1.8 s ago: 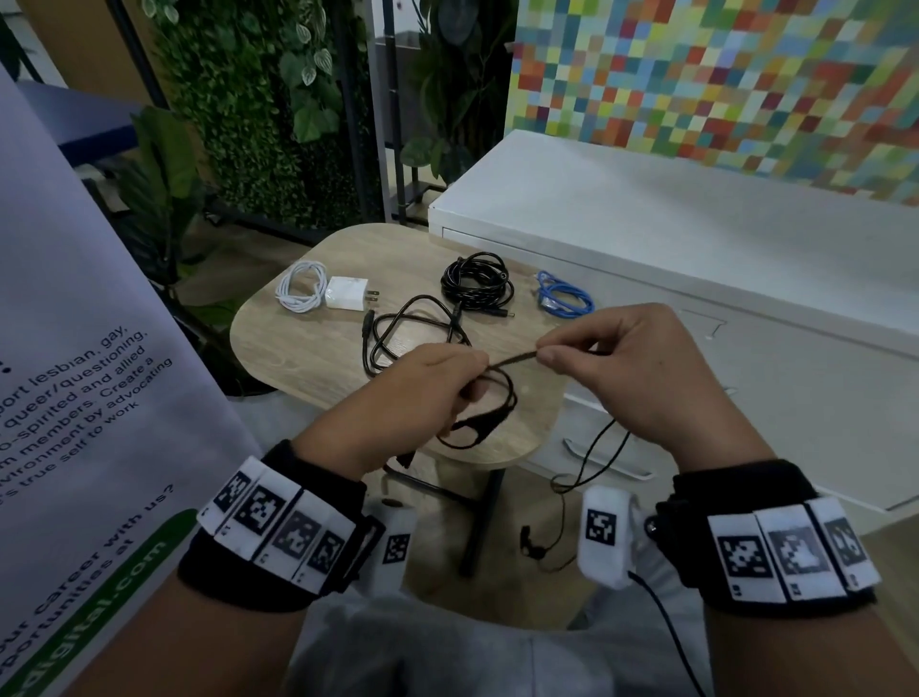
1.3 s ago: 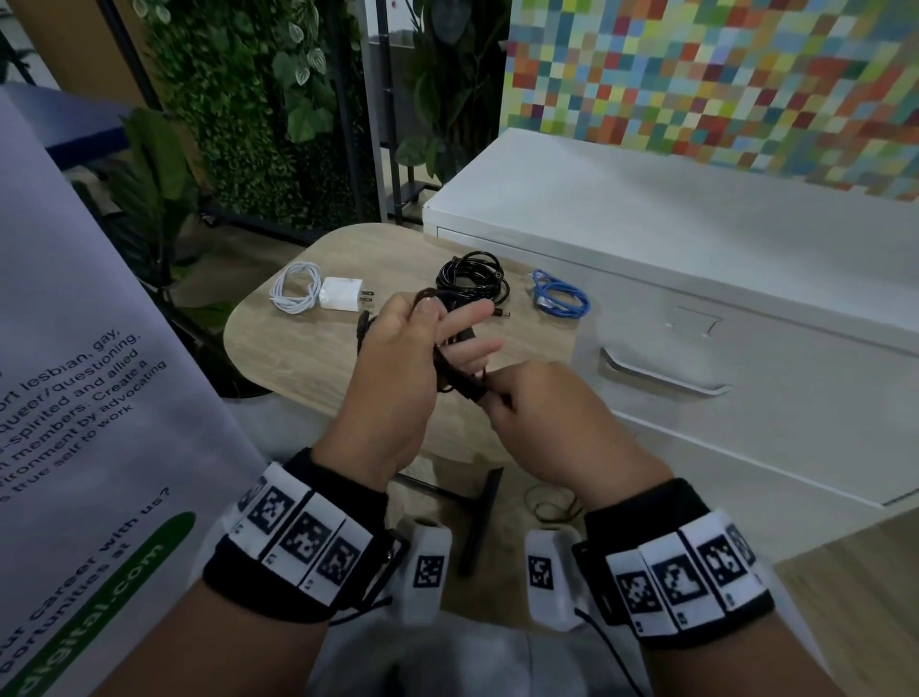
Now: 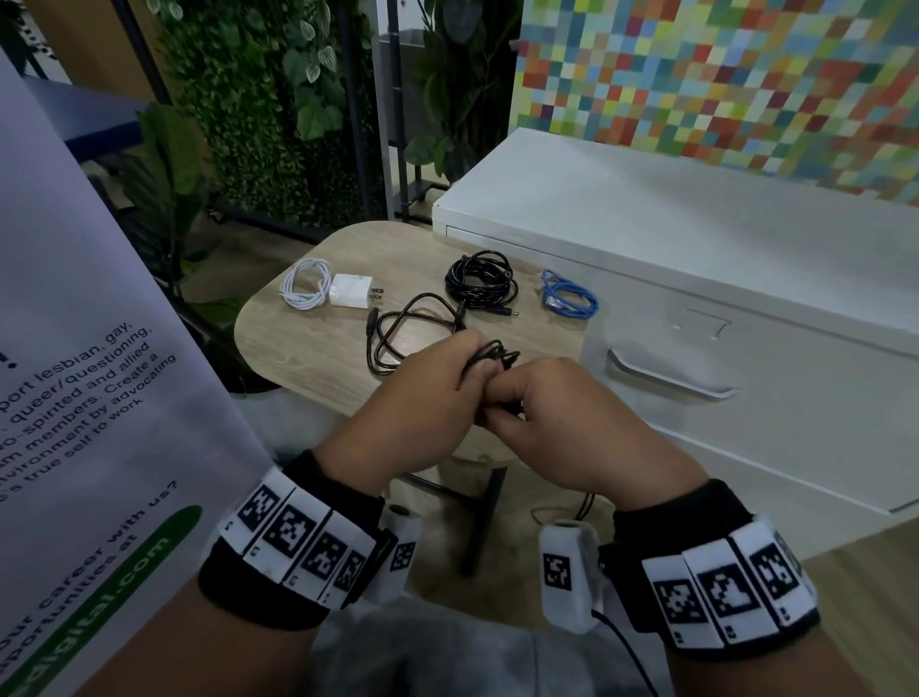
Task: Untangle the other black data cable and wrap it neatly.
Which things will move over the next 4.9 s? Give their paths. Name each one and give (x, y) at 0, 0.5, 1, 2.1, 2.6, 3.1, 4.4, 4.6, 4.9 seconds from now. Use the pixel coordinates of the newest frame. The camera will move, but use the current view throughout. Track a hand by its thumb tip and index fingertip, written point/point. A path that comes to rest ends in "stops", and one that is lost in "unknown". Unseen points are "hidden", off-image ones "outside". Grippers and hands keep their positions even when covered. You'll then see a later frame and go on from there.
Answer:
thin black cable with inline control: (491, 359) (487, 415) (435, 357) (488, 379) (440, 358) (455, 365) (490, 430) (491, 407) (478, 384)
left hand: (491, 359)/(493, 380) (499, 345)/(485, 399) (419, 283)/(424, 305) (493, 365)/(485, 396) (433, 299)/(448, 309) (444, 303)/(464, 314) (497, 377)/(488, 421) (492, 350)/(483, 395) (469, 325)/(464, 369)
right hand: (473, 409)/(474, 432) (487, 391)/(496, 404) (516, 369)/(510, 378) (530, 365)/(513, 363) (519, 365)/(509, 377) (503, 398)/(500, 415) (517, 388)/(502, 381) (534, 367)/(513, 352) (527, 369)/(507, 355)

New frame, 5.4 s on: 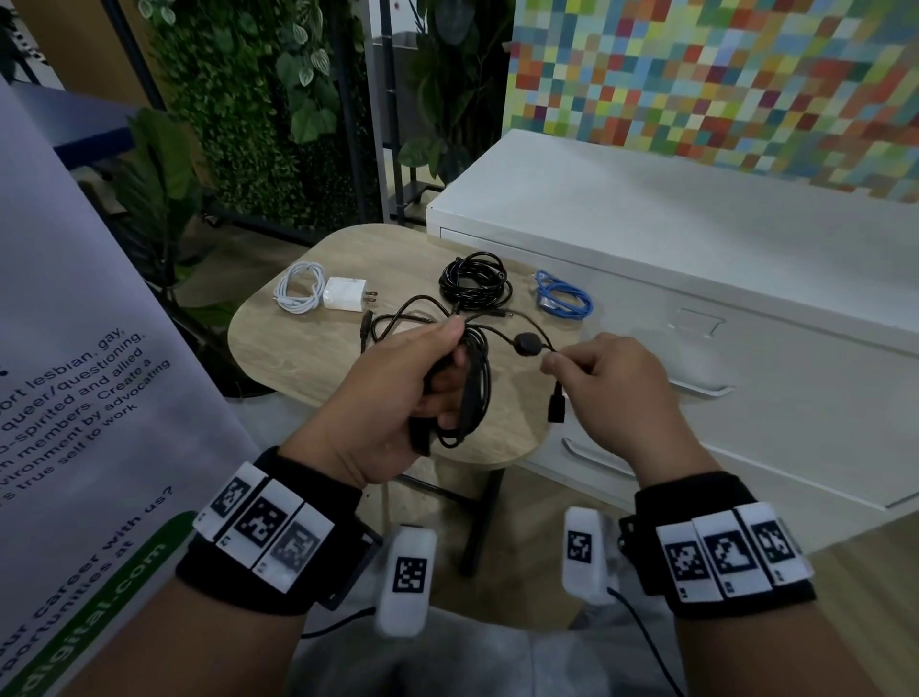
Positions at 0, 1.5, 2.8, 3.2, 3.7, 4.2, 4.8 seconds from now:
thin black cable with inline control: (474, 381) (489, 360) (502, 361) (496, 369) stops
left hand: (460, 321)/(460, 362) (466, 321)/(483, 358) (485, 353)/(509, 355) (478, 350)/(497, 350) (477, 366)/(495, 365) (486, 382)/(497, 382) (479, 383)/(492, 374)
right hand: (545, 354)/(545, 377) (491, 378)/(473, 378) (521, 356)/(514, 337) (520, 351)/(515, 328) (512, 363)/(504, 331) (519, 356)/(514, 325) (514, 358)/(515, 329)

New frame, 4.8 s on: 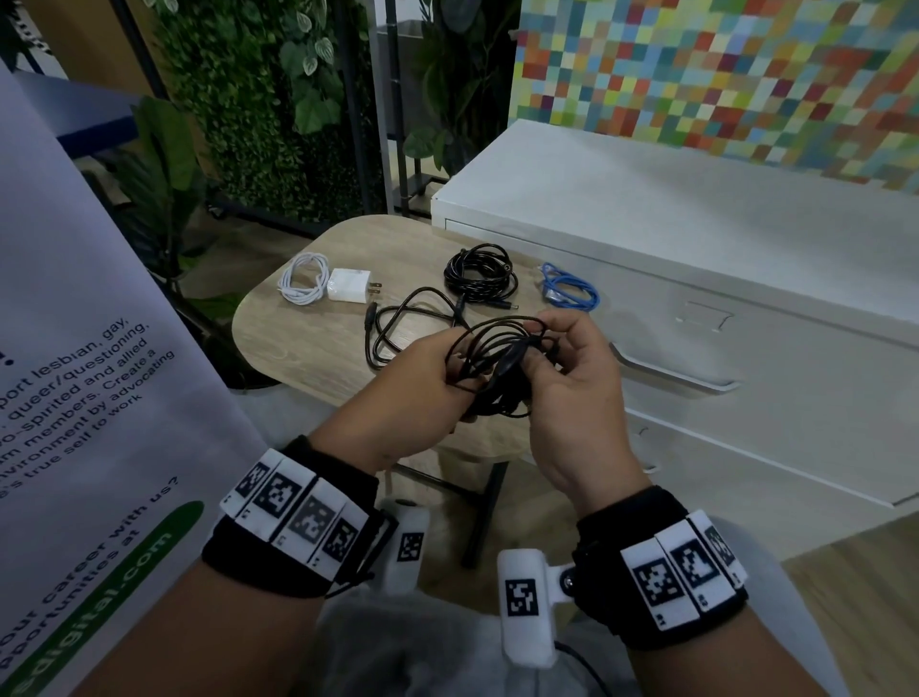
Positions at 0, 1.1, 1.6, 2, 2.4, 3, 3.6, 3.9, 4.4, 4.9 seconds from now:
thin black cable with inline control: (500, 364) (464, 360) (464, 365) (436, 353) (435, 331) (470, 320) (463, 318) (477, 330) (472, 340) (477, 340)
left hand: (484, 376)/(498, 367) (453, 327)/(467, 337) (478, 369)/(441, 396) (404, 288)/(417, 339) (378, 287)/(402, 308) (451, 288)/(466, 305) (418, 275)/(439, 295) (436, 287)/(458, 304) (439, 295)/(459, 316) (445, 299)/(460, 319)
right hand: (520, 351)/(521, 322) (481, 383)/(469, 340) (515, 335)/(500, 324) (482, 354)/(462, 345) (547, 354)/(548, 334) (478, 376)/(499, 317) (534, 349)/(526, 342) (516, 377)/(525, 350) (503, 366)/(521, 311) (500, 349)/(507, 292)

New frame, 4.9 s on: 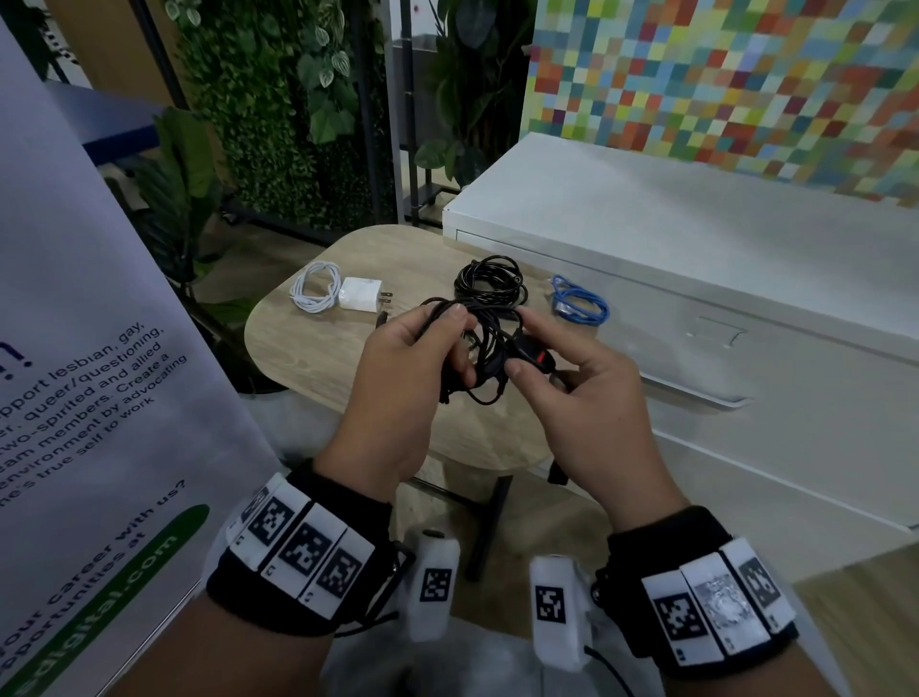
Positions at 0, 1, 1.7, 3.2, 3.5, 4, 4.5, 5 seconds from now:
thin black cable with inline control: (488, 352) (480, 351) (502, 354) (517, 366) (513, 353) (516, 347) (517, 351) (519, 358)
left hand: (457, 311)/(472, 331) (451, 311)/(466, 330) (467, 328)/(484, 346) (484, 344)/(503, 341) (489, 334)/(502, 323) (509, 358)/(515, 338) (507, 376)/(506, 342) (506, 355)/(518, 342)
right hand: (510, 361)/(519, 305) (573, 364)/(563, 343) (527, 362)/(503, 354) (508, 373)/(522, 327) (518, 385)/(515, 321) (525, 357)/(521, 334) (518, 371)/(525, 361) (529, 370)/(530, 346)

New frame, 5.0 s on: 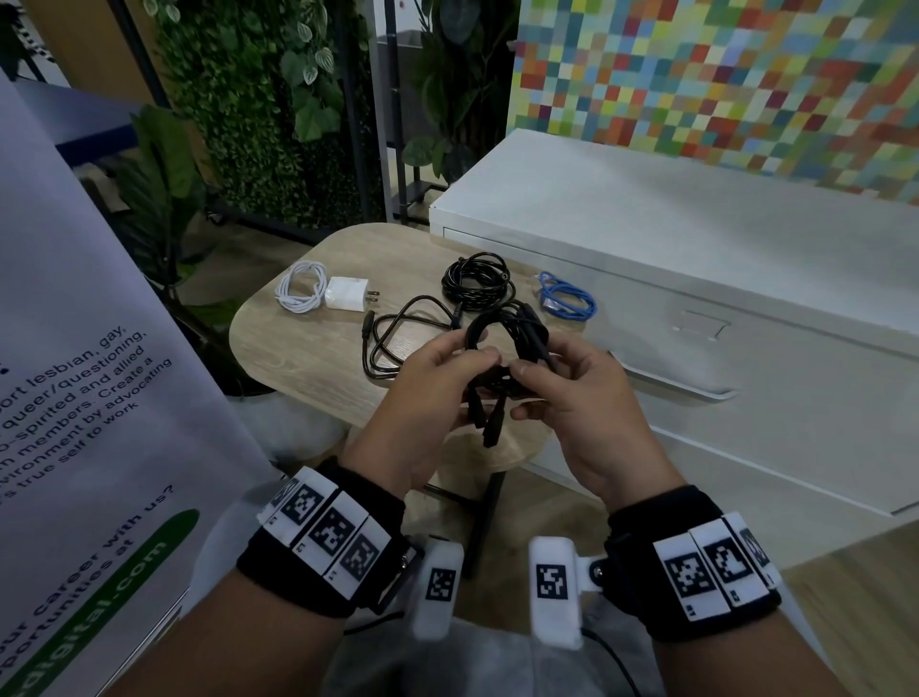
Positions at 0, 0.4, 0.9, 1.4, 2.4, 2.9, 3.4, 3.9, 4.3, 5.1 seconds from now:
thin black cable with inline control: (505, 355) (514, 359) (506, 362) (508, 366) (528, 367) (549, 366) (572, 365) (528, 368) (510, 366) (548, 324)
left hand: (493, 352)/(504, 339) (495, 353)/(512, 349) (480, 354)/(504, 354) (489, 361)/(508, 358) (493, 380)/(490, 378) (495, 395)/(503, 389) (501, 425)/(500, 420) (525, 402)/(505, 333) (508, 395)/(501, 346) (488, 350)/(482, 352)
right hand: (516, 366)/(516, 343) (521, 377)/(519, 349) (532, 377)/(524, 346) (519, 391)/(519, 349) (525, 371)/(536, 349) (556, 359)/(569, 321) (588, 357)/(609, 310) (537, 360)/(539, 316) (531, 357)/(527, 331) (566, 318)/(578, 320)

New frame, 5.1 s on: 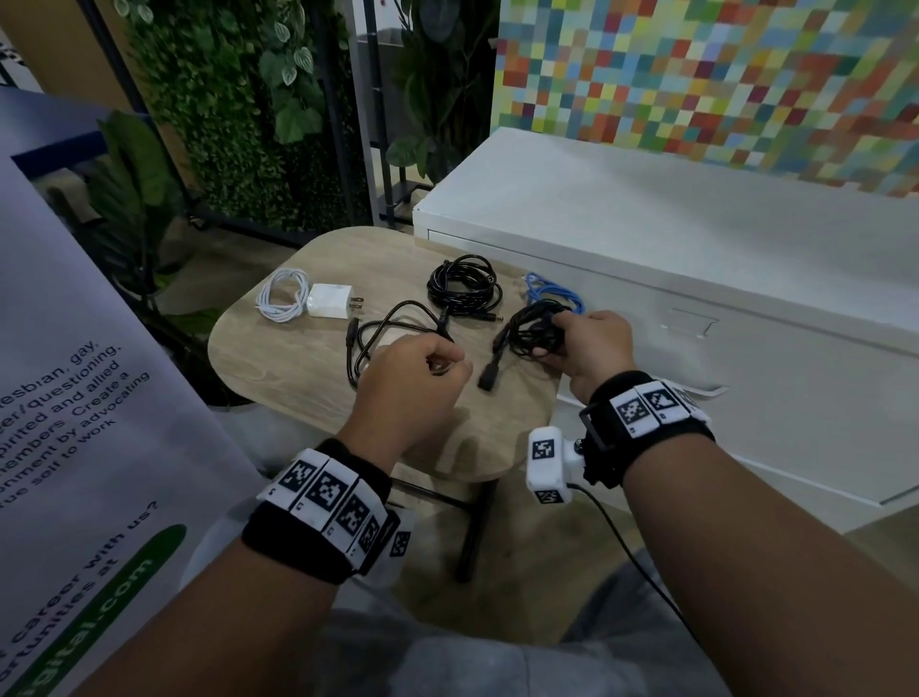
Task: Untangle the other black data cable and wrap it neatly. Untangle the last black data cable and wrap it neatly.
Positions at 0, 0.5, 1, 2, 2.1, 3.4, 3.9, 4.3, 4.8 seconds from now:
thick black data cable: (391, 328) (391, 328) (413, 346) (435, 381) (431, 389) (432, 345) hidden (473, 463) hidden
left hand: (473, 357)/(468, 358) (453, 354)/(450, 361) (421, 368)/(417, 360) (429, 374)/(437, 371) (420, 376)/(428, 369) (348, 335)/(367, 327) (419, 316)/(440, 303) (354, 284)/(411, 317) (386, 335)/(433, 333)
right hand: (553, 321)/(565, 322) (548, 313)/(566, 318) (538, 326)/(546, 310) (496, 366)/(479, 316) (480, 377)/(466, 335) (552, 312)/(527, 283) (522, 305)/(489, 279) (549, 347)/(525, 337) (538, 355)/(508, 346)

